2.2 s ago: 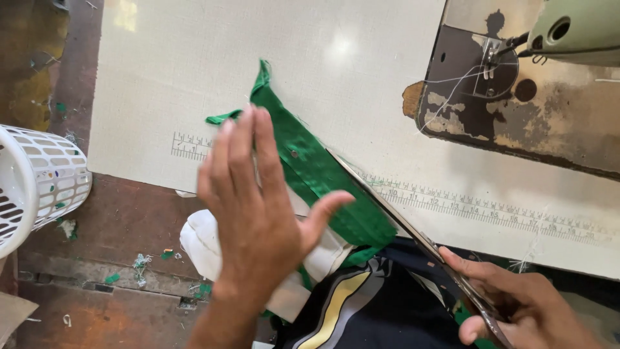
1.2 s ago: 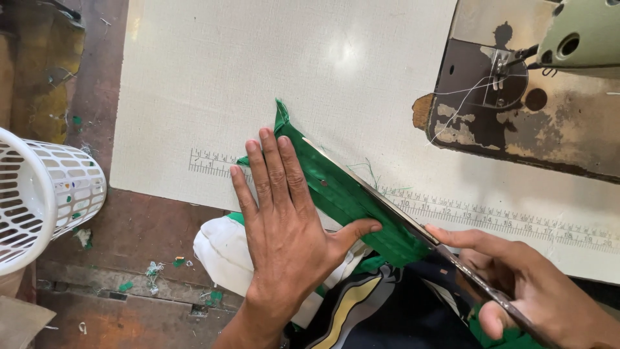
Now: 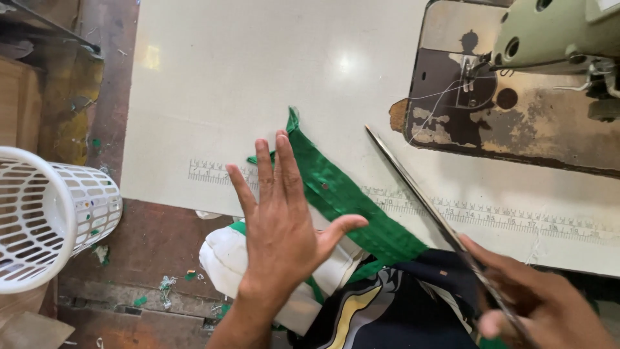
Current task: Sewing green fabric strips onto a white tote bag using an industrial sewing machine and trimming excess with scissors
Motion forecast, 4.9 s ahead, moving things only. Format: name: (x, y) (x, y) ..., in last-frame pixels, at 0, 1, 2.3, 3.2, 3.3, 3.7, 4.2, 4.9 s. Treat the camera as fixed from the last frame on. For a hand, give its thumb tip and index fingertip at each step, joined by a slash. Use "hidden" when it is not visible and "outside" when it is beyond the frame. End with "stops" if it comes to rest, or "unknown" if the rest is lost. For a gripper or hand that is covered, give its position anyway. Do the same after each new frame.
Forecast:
bunch of green fabric strips: (341, 196) (359, 213) (340, 154) (607, 112) stops
large metal scissors: (453, 240) (454, 271) outside outside outside stops
white tote bag with green handles: (231, 262) (231, 262) (231, 262) (270, 258) (269, 255) (273, 258) (230, 282) (268, 200)
left hand: (370, 219)/(290, 140) (361, 206)/(295, 148) (379, 174)/(391, 133) (360, 248)/(341, 234) (344, 242)/(338, 241) (348, 260)/(346, 255) outside (296, 33)/(318, 1)
right hand: (468, 309)/(468, 234) (499, 325)/(462, 266) (609, 237)/outside (611, 192)/outside (561, 226)/(602, 196) (402, 248)/(415, 228) (339, 280)/(314, 242) (393, 294)/(396, 259)

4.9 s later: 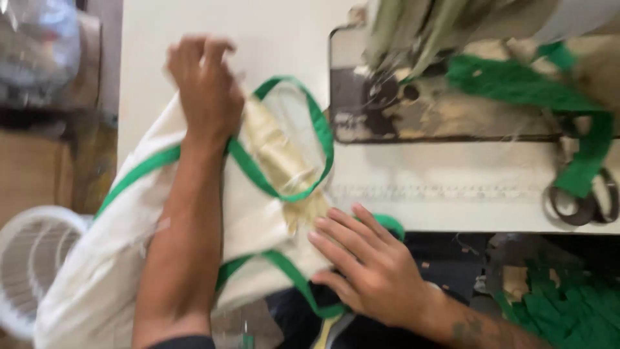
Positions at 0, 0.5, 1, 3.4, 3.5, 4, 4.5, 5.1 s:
large metal scissors: (570, 145) (570, 145) (570, 145) (529, 301) (481, 317) (385, 278) (398, 262) (399, 272)
white tote bag with green handles: (237, 213) (212, 229) (205, 207) (217, 226) (217, 222) (216, 215) (205, 206) (192, 214)
left hand: (226, 77)/(234, 52) (225, 140)/(243, 108) (242, 122)/(238, 116) (237, 176)/(214, 130) (238, 176)/(214, 131) (241, 178)/(215, 130) (219, 166)/(211, 129) (227, 181)/(226, 165)
right hand: (322, 267)/(318, 235) (319, 268)/(301, 239) (255, 263)/(245, 191) outside/(603, 318) outside/(568, 339) (387, 338)/(392, 271) (408, 310)/(400, 249) (421, 314)/(406, 266)

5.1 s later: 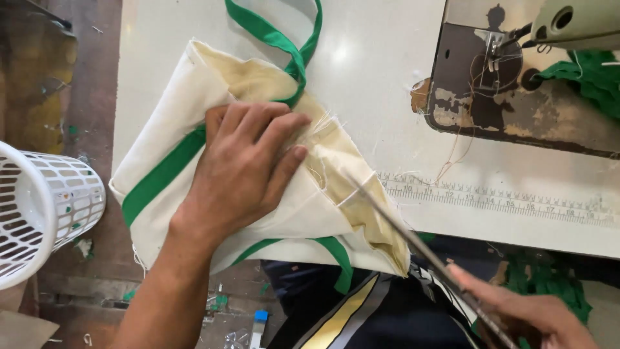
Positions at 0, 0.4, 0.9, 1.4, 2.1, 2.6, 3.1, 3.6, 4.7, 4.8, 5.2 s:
large metal scissors: (441, 269) (418, 281) (374, 256) (585, 192) hidden hidden (606, 151) stops
white tote bag with green handles: (247, 184) (258, 197) (269, 201) (269, 194) (206, 347) (53, 283) outside outside outside outside (336, 166)
left hand: (307, 151)/(304, 127) (311, 138)/(298, 145) (317, 144)/(312, 152) (306, 149)/(325, 73) (39, 265)/outside unknown
right hand: (486, 325)/(457, 267) outside/(429, 276) (375, 334)/(379, 248) (576, 259)/(600, 205) outside/(350, 218) unknown

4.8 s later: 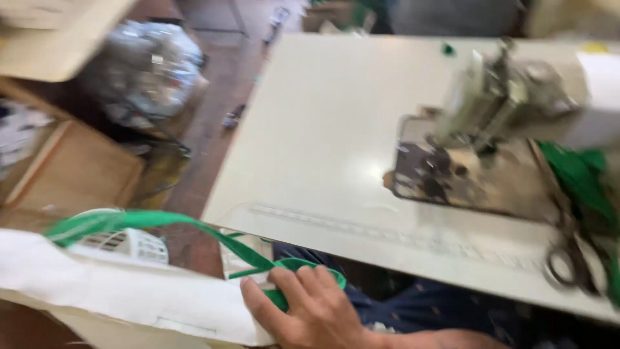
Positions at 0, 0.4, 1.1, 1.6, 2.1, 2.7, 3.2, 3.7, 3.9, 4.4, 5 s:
white tote bag with green handles: (140, 301) (327, 204) (304, 164) (298, 168) (298, 170) (308, 185) (336, 197) (334, 213) (340, 215) (347, 207) (333, 224)
right hand: (255, 309)/(250, 280) (470, 270)/(484, 241) (421, 179)/(430, 172) (427, 193)/(426, 190) (386, 231)/(383, 207) (486, 272)/(506, 257) (420, 235)/(450, 203) (409, 306)/(415, 308) (385, 321)/(396, 328) (417, 264)/(390, 266) (365, 232)/(361, 232)

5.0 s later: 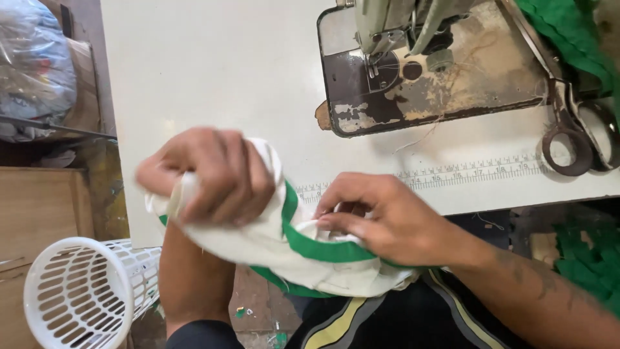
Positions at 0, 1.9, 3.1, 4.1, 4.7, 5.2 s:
white tote bag with green handles: (276, 238) (325, 197) (295, 146) (292, 184) (287, 198) (264, 203)
left hand: (193, 206)/(185, 217) (346, 81)/(371, 64) (388, 208)/(381, 176) (314, 101)/(316, 85) (296, 103)/(304, 107) (301, 139)/(307, 118)

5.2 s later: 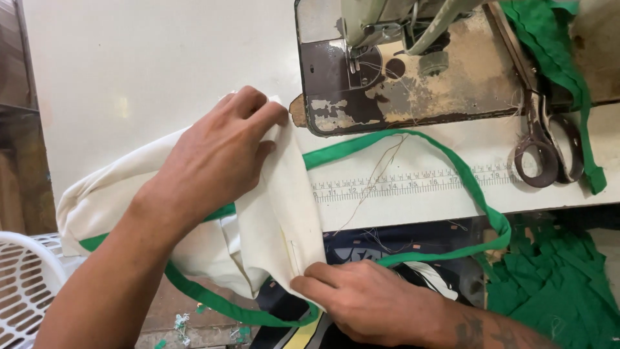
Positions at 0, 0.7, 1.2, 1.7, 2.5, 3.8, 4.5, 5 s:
white tote bag with green handles: (228, 213) (261, 192) (247, 176) (249, 179) (283, 158) (252, 176) (257, 174) (250, 178)
left hand: (271, 143)/(279, 120) (319, 131)/(332, 100) (345, 141)/(331, 92) (342, 126)/(346, 59) (384, 96)/(372, 17) (325, 58)/(346, 65) (324, 55)/(339, 62) (329, 73)/(328, 59)
right hand: (333, 302)/(295, 286) (371, 240)/(366, 212) (346, 202)/(341, 142) (451, 45)/(389, 55) (378, 129)/(384, 79) (390, 227)/(406, 225) (377, 245)/(373, 227) (384, 259)/(385, 246)

